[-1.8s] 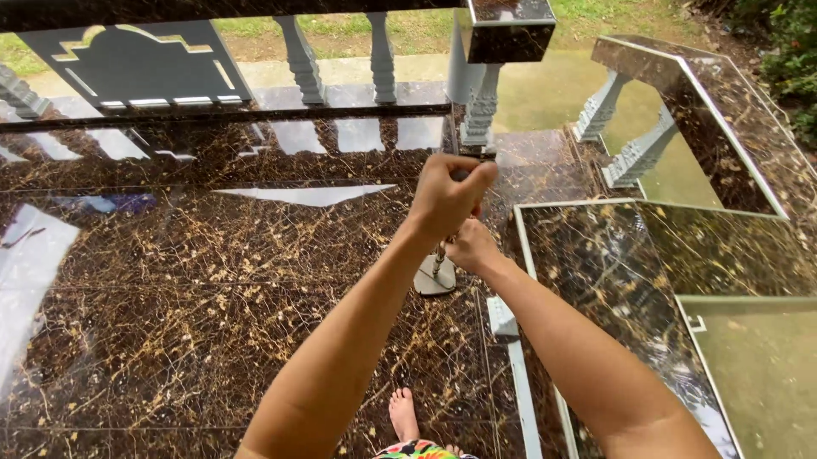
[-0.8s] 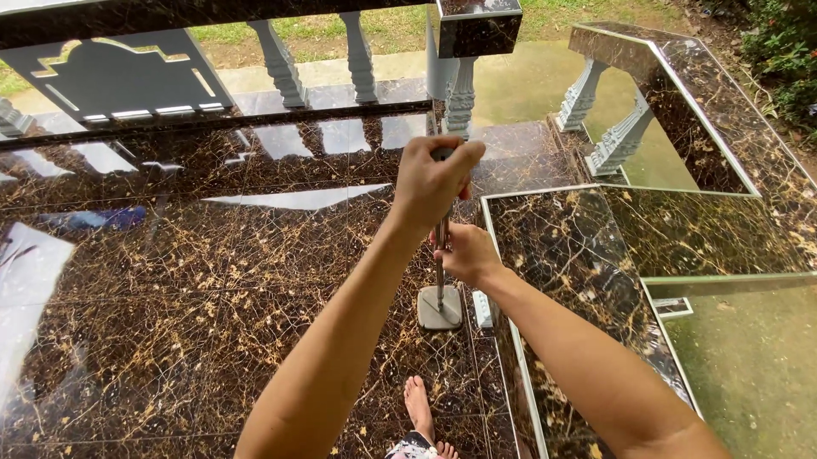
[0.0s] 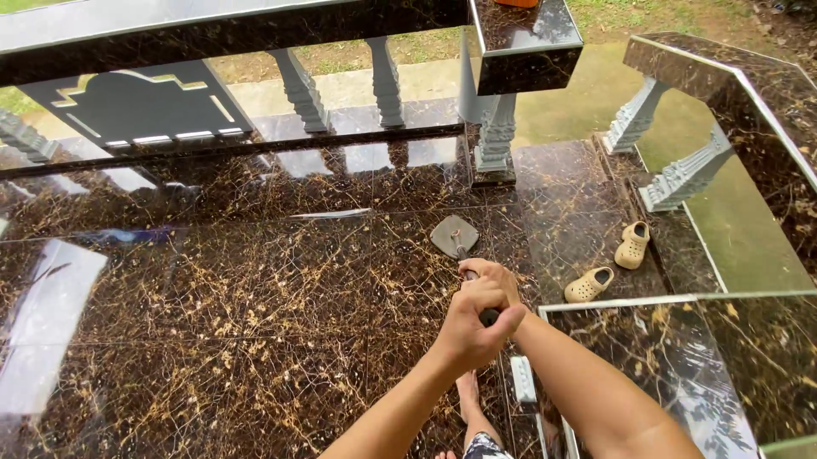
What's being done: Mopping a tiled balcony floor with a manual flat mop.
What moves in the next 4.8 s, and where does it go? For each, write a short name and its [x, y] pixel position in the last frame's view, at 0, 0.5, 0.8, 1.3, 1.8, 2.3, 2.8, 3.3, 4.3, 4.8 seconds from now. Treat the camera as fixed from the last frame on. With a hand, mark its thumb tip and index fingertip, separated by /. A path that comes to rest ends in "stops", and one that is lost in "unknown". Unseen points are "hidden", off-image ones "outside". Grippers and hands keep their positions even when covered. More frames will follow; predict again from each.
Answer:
flat mop with metal pole and square grey head: [456, 238] [453, 153] [452, 124] [449, 119] [451, 173] [432, 271] [456, 339] outside outside [415, 323]
left hand: [518, 311]/[496, 322] [488, 243]/[478, 252] [481, 206]/[476, 214] [484, 176]/[479, 184] [474, 212]/[464, 224] [461, 308]/[461, 321] [482, 372]/[472, 390] outside outside [472, 430]/[463, 434]
right hand: [465, 279]/[464, 267] [459, 234]/[455, 228] [460, 201]/[453, 187] [457, 178]/[454, 170] [451, 221]/[450, 200] [441, 310]/[440, 295] [451, 356]/[456, 351] [455, 441]/[458, 445] [454, 448]/[457, 445] [438, 380]/[431, 373]

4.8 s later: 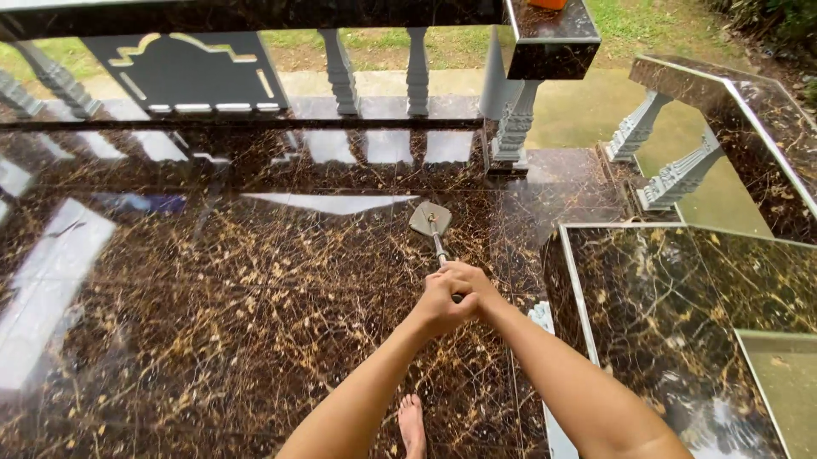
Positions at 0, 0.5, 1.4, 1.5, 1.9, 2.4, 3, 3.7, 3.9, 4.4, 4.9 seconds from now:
flat mop with metal pole and square grey head: [431, 222] [424, 148] [426, 83] [423, 86] [406, 130] [403, 190] [391, 362] [353, 407] [347, 371] [311, 276] [326, 202]
left hand: [474, 297]/[466, 306] [454, 216]/[448, 225] [448, 139]/[441, 150] [446, 140]/[438, 152] [433, 155]/[435, 159] [414, 177]/[412, 198] [447, 252]/[422, 292] [392, 235]/[379, 273] [390, 284]/[379, 310] [359, 258]/[352, 276] [343, 239]/[337, 251]
right hand: [445, 278]/[439, 275] [441, 206]/[432, 202] [434, 142]/[427, 140] [431, 151]/[426, 137] [412, 182]/[411, 159] [400, 219]/[401, 214] [400, 305]/[406, 281] [366, 320]/[371, 308] [364, 307]/[372, 301] [348, 267]/[360, 267] [344, 235]/[342, 236]

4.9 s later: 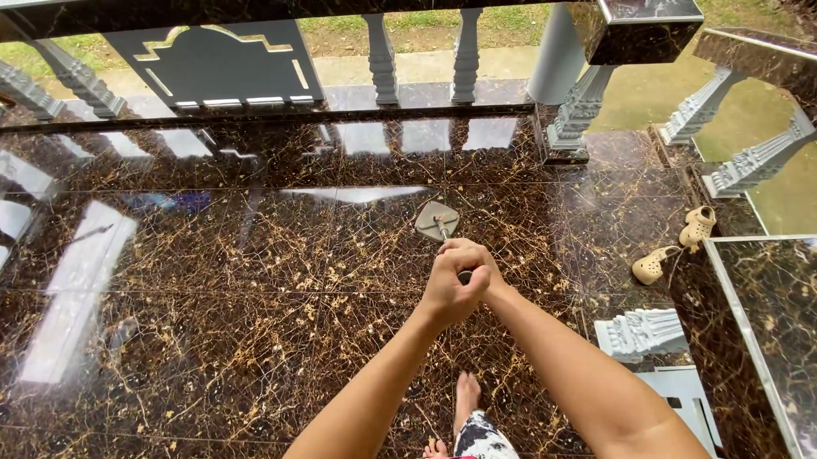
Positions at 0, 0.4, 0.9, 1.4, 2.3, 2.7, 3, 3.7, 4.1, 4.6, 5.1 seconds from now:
flat mop with metal pole and square grey head: [438, 223] [446, 153] [443, 96] [440, 80] [427, 198] [457, 256] [462, 316] outside outside outside [375, 329]
left hand: [482, 271]/[472, 283] [468, 214]/[466, 223] [472, 155]/[467, 163] [468, 137]/[463, 146] [470, 213]/[464, 216] [491, 270]/[471, 269] [496, 323]/[483, 333] outside outside outside [443, 442]/[441, 438]
right hand: [447, 255]/[443, 255] [446, 220]/[443, 200] [451, 158]/[448, 148] [453, 135]/[444, 136] [438, 230]/[439, 217] [444, 265]/[452, 267] [442, 322]/[451, 320] outside outside [427, 443]/[439, 427] [409, 346]/[401, 345]

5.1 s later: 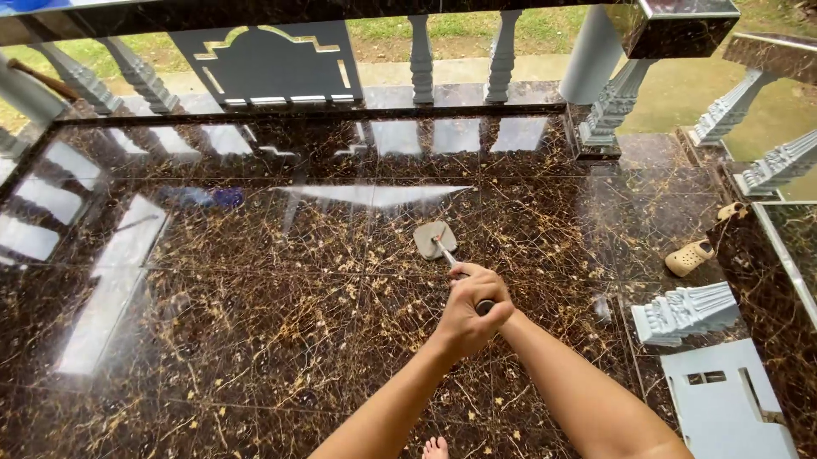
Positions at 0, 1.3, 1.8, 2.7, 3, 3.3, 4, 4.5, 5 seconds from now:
flat mop with metal pole and square grey head: [437, 241] [434, 77] [434, 63] [411, 157] [398, 206] [371, 249] [368, 381] [370, 350] [363, 253]
left hand: [506, 309]/[501, 313] [464, 131]/[458, 131] [459, 107]/[455, 109] [433, 188]/[424, 192] [422, 238]/[418, 246] [413, 243]/[402, 259] [405, 228]/[396, 266] [403, 268]/[394, 293] [394, 304]/[386, 314]
right hand: [460, 269]/[452, 271] [448, 143]/[445, 131] [450, 131]/[451, 127] [432, 208]/[430, 196] [423, 254]/[427, 247] [397, 262]/[406, 259] [376, 308]/[387, 310] [375, 284]/[377, 277] [384, 281]/[383, 287]

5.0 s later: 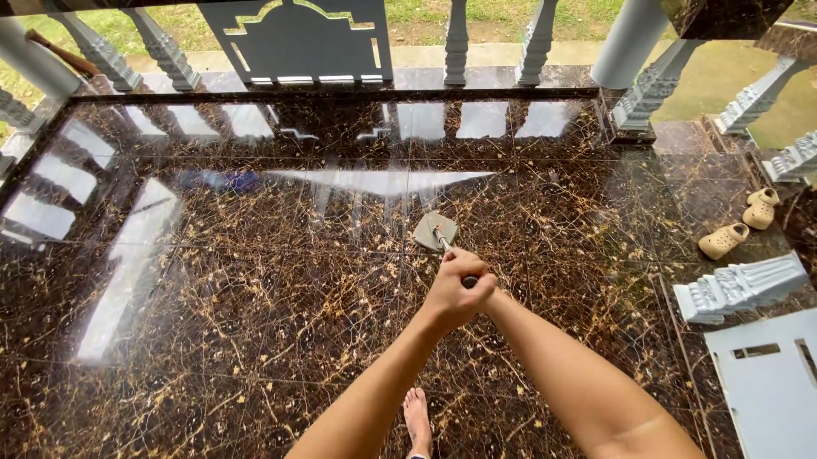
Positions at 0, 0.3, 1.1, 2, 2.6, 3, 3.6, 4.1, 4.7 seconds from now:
flat mop with metal pole and square grey head: [437, 233] [425, 191] [440, 97] [437, 59] [414, 104] [379, 174] [374, 315] [365, 354] [346, 232]
left hand: [489, 281]/[479, 292] [463, 259]/[456, 272] [460, 155]/[455, 161] [457, 109]/[453, 115] [437, 116]/[429, 130] [437, 144]/[439, 158] [428, 169]/[413, 216] [417, 181]/[413, 214] [400, 222]/[389, 226]
right hand: [446, 262]/[444, 268] [433, 242]/[432, 244] [444, 163]/[440, 151] [450, 110]/[442, 109] [422, 149]/[424, 141] [406, 195]/[410, 191] [399, 260]/[401, 253] [389, 281]/[392, 272] [380, 227]/[391, 227]

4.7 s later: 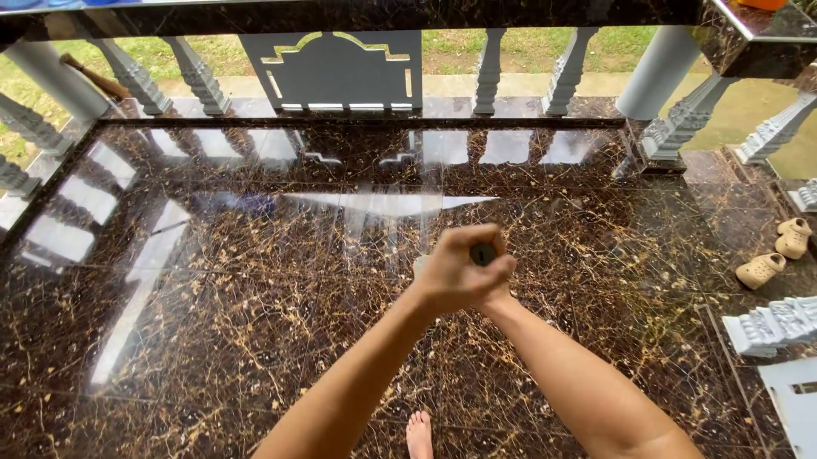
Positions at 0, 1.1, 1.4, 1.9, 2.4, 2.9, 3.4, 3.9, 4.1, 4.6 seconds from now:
flat mop with metal pole and square grey head: [423, 266] [446, 133] [451, 109] [449, 97] [447, 104] [402, 167] [376, 263] [365, 376] [356, 411] [349, 359]
left hand: [506, 264]/[494, 267] [468, 196]/[479, 192] [474, 176]/[482, 171] [468, 147]/[476, 139] [464, 144]/[470, 135] [447, 155]/[445, 150] [417, 168]/[418, 168] [406, 232]/[406, 241] [403, 249]/[401, 262] [380, 279]/[377, 289]
right hand: [445, 257]/[455, 258] [461, 183]/[462, 174] [466, 162]/[467, 156] [456, 149]/[454, 140] [452, 150]/[451, 147] [423, 188]/[431, 182] [391, 212]/[395, 206] [381, 280]/[390, 294] [375, 314]/[380, 311] [369, 297]/[373, 288]

